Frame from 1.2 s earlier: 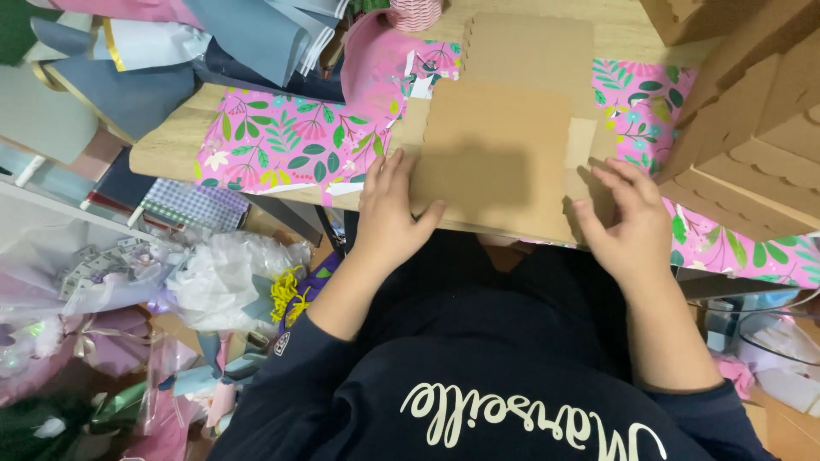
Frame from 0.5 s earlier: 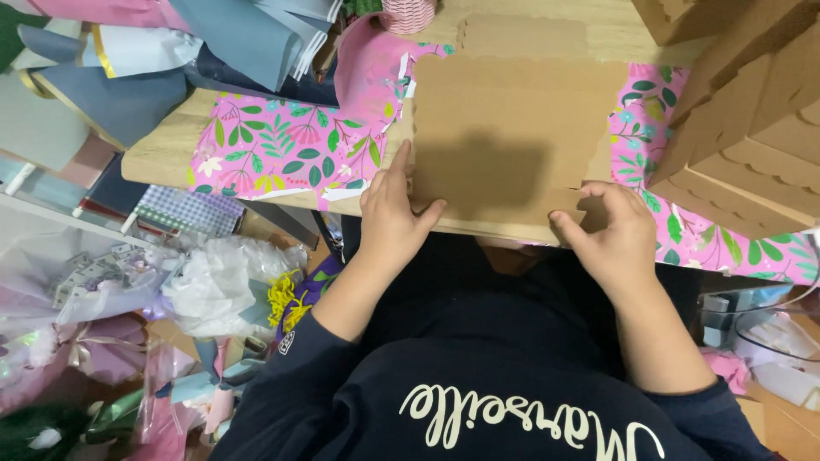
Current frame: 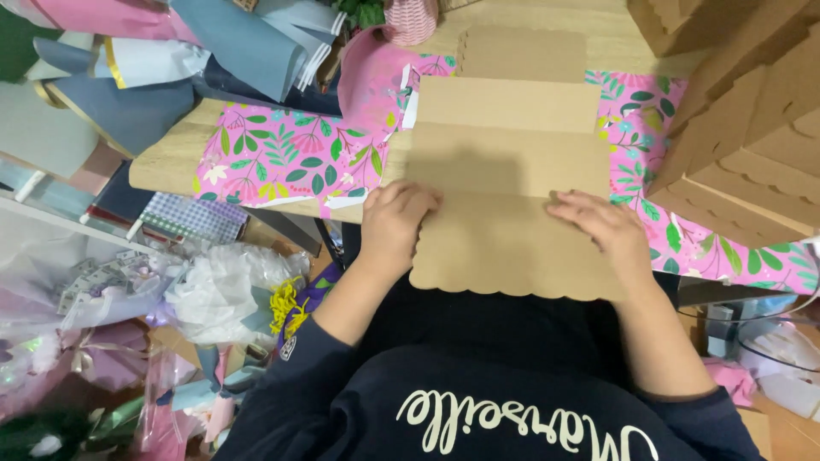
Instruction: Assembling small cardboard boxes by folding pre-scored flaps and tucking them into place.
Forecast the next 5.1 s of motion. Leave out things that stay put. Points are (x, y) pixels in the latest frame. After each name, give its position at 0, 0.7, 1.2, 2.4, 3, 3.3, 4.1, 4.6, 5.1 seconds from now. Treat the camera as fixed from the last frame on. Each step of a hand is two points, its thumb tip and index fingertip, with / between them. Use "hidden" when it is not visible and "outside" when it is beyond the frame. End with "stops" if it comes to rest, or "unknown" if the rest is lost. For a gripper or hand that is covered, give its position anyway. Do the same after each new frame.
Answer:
flat brown cardboard box blank: (510, 182) (515, 187) (515, 179) (518, 161) (515, 157) stops
left hand: (441, 215)/(439, 203) (429, 242)/(461, 223) (443, 230)/(456, 227) (454, 215)/(431, 153) (461, 227)/(490, 200) (474, 253)/(495, 215) (411, 236)/(444, 202) (453, 217)/(434, 151) (444, 196)/(429, 158)
right hand: (569, 233)/(554, 213) (560, 249)/(546, 232) (559, 248)/(544, 234) (554, 225)/(602, 166) (526, 241)/(530, 214) (498, 266)/(500, 220) (567, 268)/(549, 234) (567, 261)/(571, 214) (582, 229)/(609, 195)

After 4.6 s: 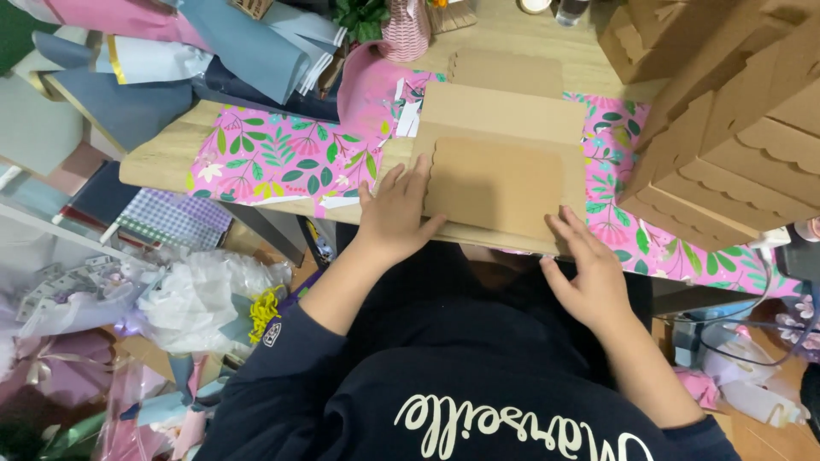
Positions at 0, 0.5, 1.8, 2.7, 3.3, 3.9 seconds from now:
flat brown cardboard box blank: (497, 166) (499, 162) (504, 153) (504, 143) stops
left hand: (441, 219)/(424, 157) (433, 200)/(420, 164) (478, 249)/(465, 229) (474, 226)/(472, 218) (480, 211)/(481, 193) (490, 245)/(495, 215)
right hand: (545, 261)/(549, 218) (558, 231)/(582, 200) (555, 219)/(548, 197) (532, 235)/(531, 224) (531, 224)/(533, 210) (492, 266)/(497, 222)

